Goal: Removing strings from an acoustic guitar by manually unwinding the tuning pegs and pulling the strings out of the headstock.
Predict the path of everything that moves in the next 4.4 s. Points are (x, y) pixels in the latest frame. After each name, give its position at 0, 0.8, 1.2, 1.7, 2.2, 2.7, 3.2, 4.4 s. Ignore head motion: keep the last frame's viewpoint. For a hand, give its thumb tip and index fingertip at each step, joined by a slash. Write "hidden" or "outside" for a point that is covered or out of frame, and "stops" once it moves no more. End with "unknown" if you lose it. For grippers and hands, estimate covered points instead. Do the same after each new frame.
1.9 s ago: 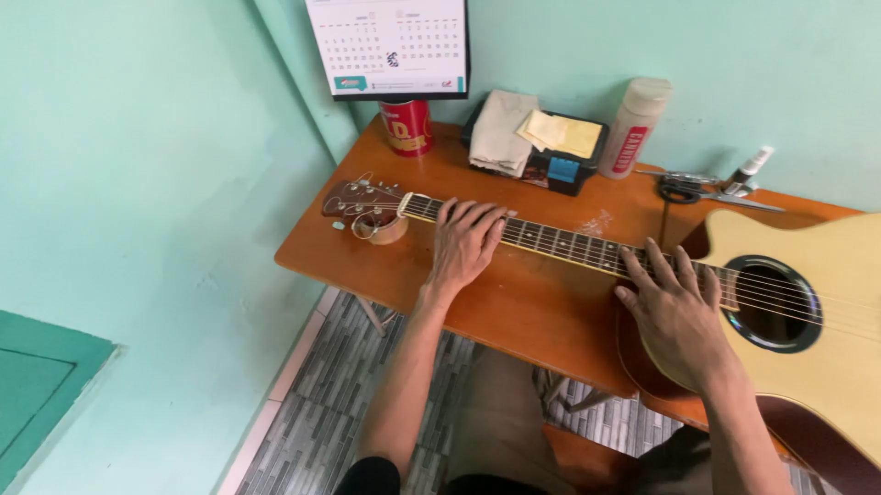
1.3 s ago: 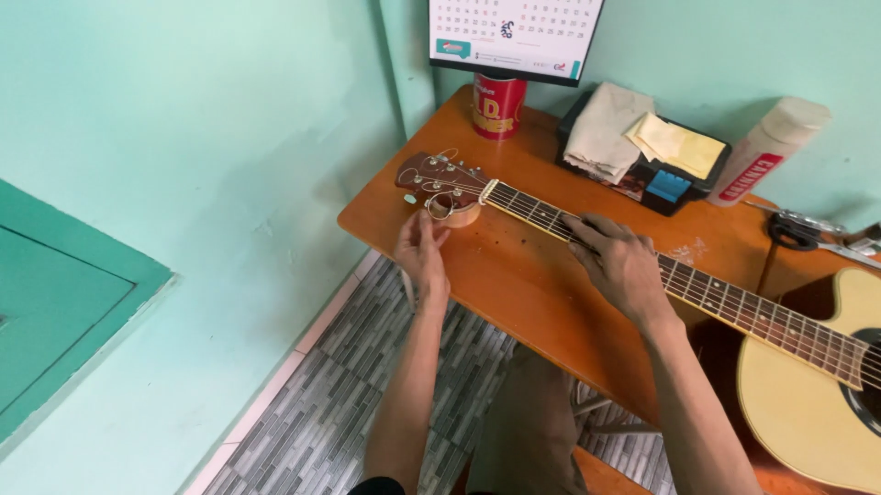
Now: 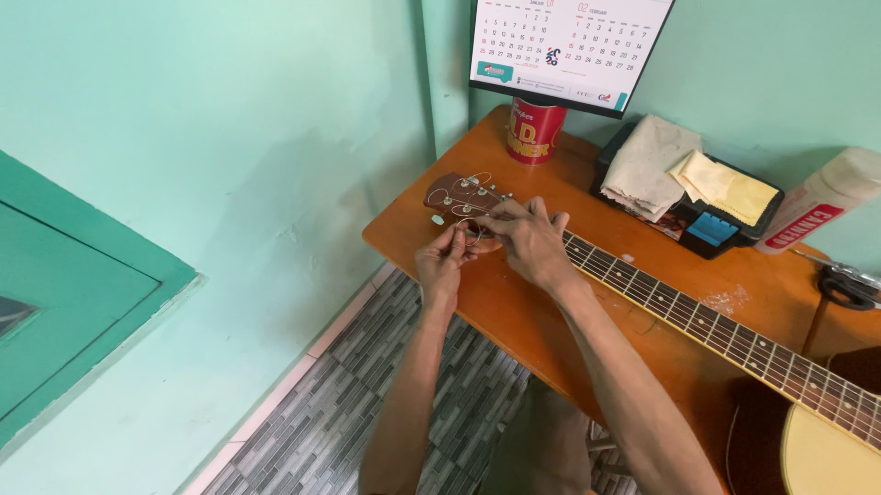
right hand: (502, 240)/(482, 227) (477, 246)/(482, 233) (479, 244)/(478, 224) (483, 246)/(479, 225) (487, 239)/(492, 228) (483, 237)/(483, 228) stops

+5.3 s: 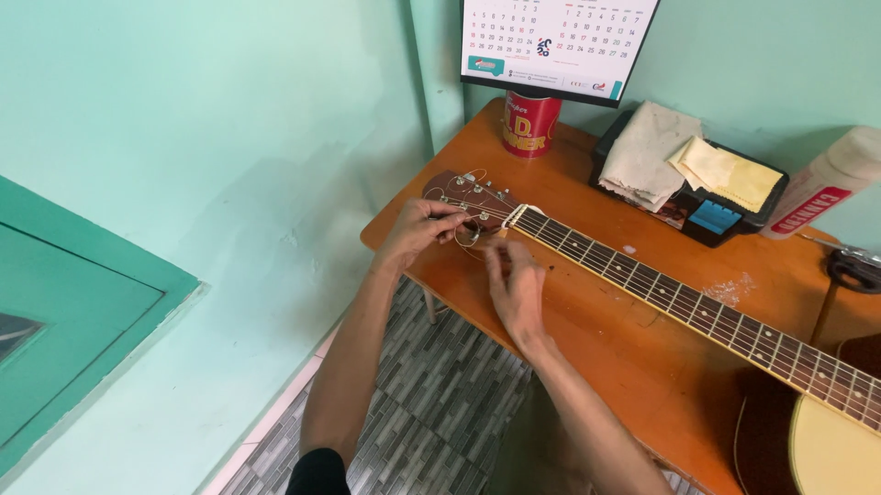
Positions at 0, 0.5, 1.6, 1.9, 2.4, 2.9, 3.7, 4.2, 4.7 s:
left hand: (465, 220)/(468, 214) (465, 222)/(468, 217) (452, 234)/(456, 220) (456, 238)/(459, 223) (460, 238)/(460, 227) (455, 236)/(458, 225) (459, 240)/(462, 228) (457, 257)/(457, 244) (455, 254)/(454, 236)
right hand: (487, 254)/(484, 246) (477, 246)/(474, 245) (484, 269)/(465, 241) (471, 255)/(470, 253) (468, 251)/(470, 259) (477, 258)/(470, 257) (474, 258)/(464, 264) (465, 257)/(465, 258) (465, 258)/(464, 254)

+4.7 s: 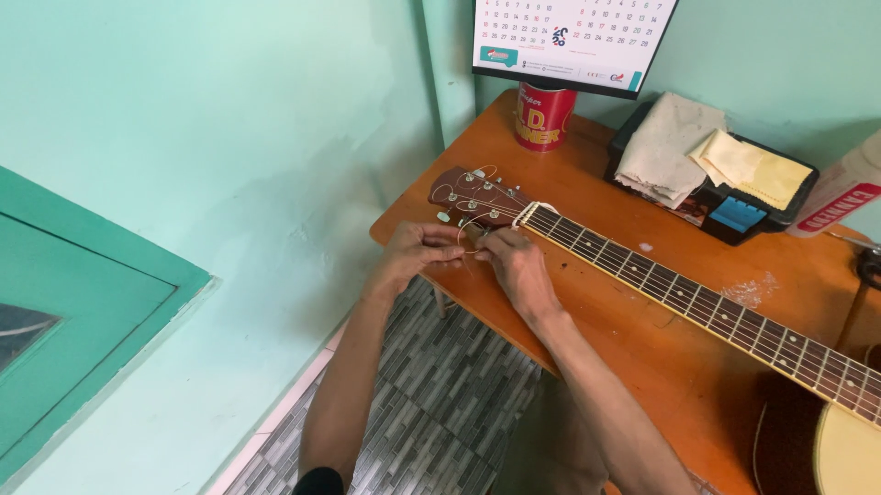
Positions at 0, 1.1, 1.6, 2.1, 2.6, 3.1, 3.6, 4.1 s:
thick bronze guitar string: (469, 241) (475, 236) (464, 242) (451, 242) (458, 250) (459, 261) stops
left hand: (464, 252)/(463, 233) (476, 244)/(470, 239) (460, 232)/(458, 229) (455, 208)/(456, 212) (458, 213)/(461, 205) (458, 216)/(446, 196) (458, 213)/(447, 206) (455, 214)/(447, 211)
right hand: (474, 256)/(473, 251) (476, 244)/(476, 252) (484, 272)/(487, 271) (457, 285)/(471, 272) (494, 235)/(495, 228) (484, 212)/(479, 209) (475, 202)/(483, 202) (475, 210)/(474, 199)

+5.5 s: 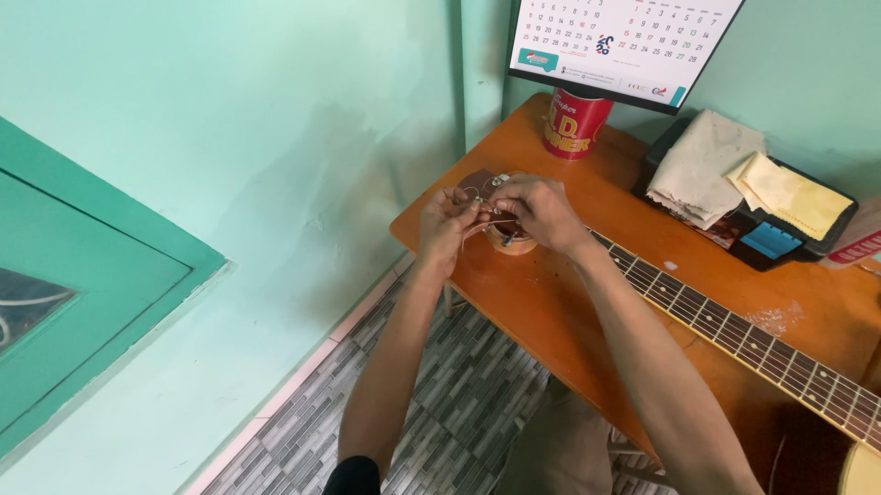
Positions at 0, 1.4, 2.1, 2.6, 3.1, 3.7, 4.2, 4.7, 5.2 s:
left hand: (476, 204)/(466, 196) (480, 206)/(470, 194) (483, 212)/(485, 200) (481, 203)/(483, 199) (487, 210)/(489, 200) (476, 205)/(480, 193) (478, 212)/(480, 201) (471, 206)/(485, 199) (480, 217)/(476, 203)
right hand: (493, 205)/(488, 207) (499, 211)/(491, 198) (499, 192)/(489, 197) (503, 200)/(499, 193) (497, 198)/(486, 191) (498, 211)/(483, 199) (504, 188)/(486, 190) (503, 194)/(492, 205) (495, 212)/(492, 224)

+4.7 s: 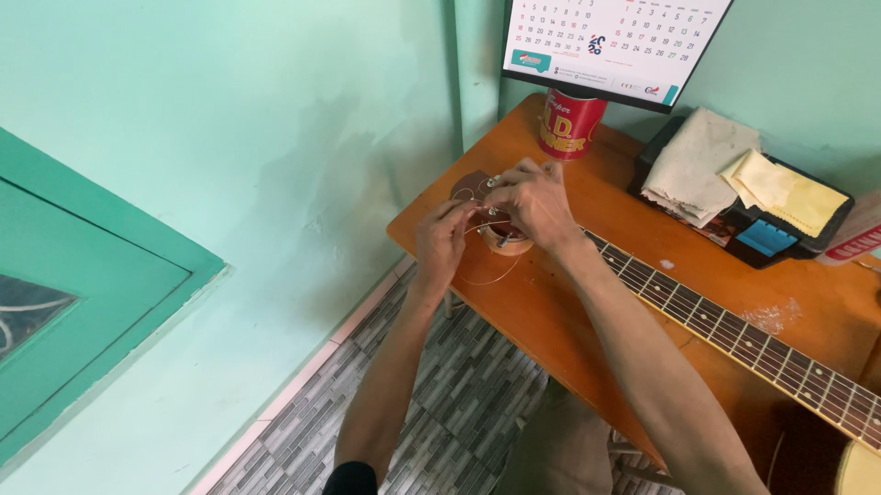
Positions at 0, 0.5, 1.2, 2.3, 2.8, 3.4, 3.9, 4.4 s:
left hand: (467, 209)/(480, 202) (476, 220)/(472, 206) (462, 224)/(455, 200) (481, 211)/(475, 202) (482, 228)/(471, 201) (466, 211)/(459, 194) (456, 203)/(450, 200) (461, 203)/(448, 199)
right hand: (498, 196)/(488, 207) (490, 214)/(487, 226) (486, 221)/(488, 218) (484, 223)/(478, 215) (490, 226)/(482, 219) (494, 212)/(487, 196) stops

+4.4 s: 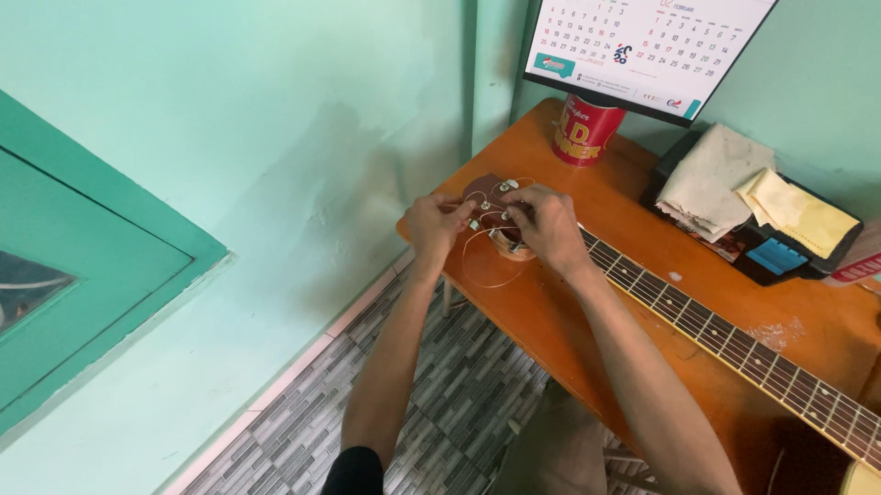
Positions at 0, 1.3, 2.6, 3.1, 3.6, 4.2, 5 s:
left hand: (474, 205)/(460, 199) (472, 192)/(468, 185) (477, 198)/(478, 191) (476, 191)/(476, 189) (477, 190)/(475, 189) (479, 194)/(477, 193) (437, 180)/(441, 178)
right hand: (511, 211)/(503, 201) (484, 195)/(474, 185) (498, 182)/(483, 173) (479, 185)/(480, 181) (477, 204)/(482, 196) (488, 193)/(488, 180) (516, 158)/(508, 147)

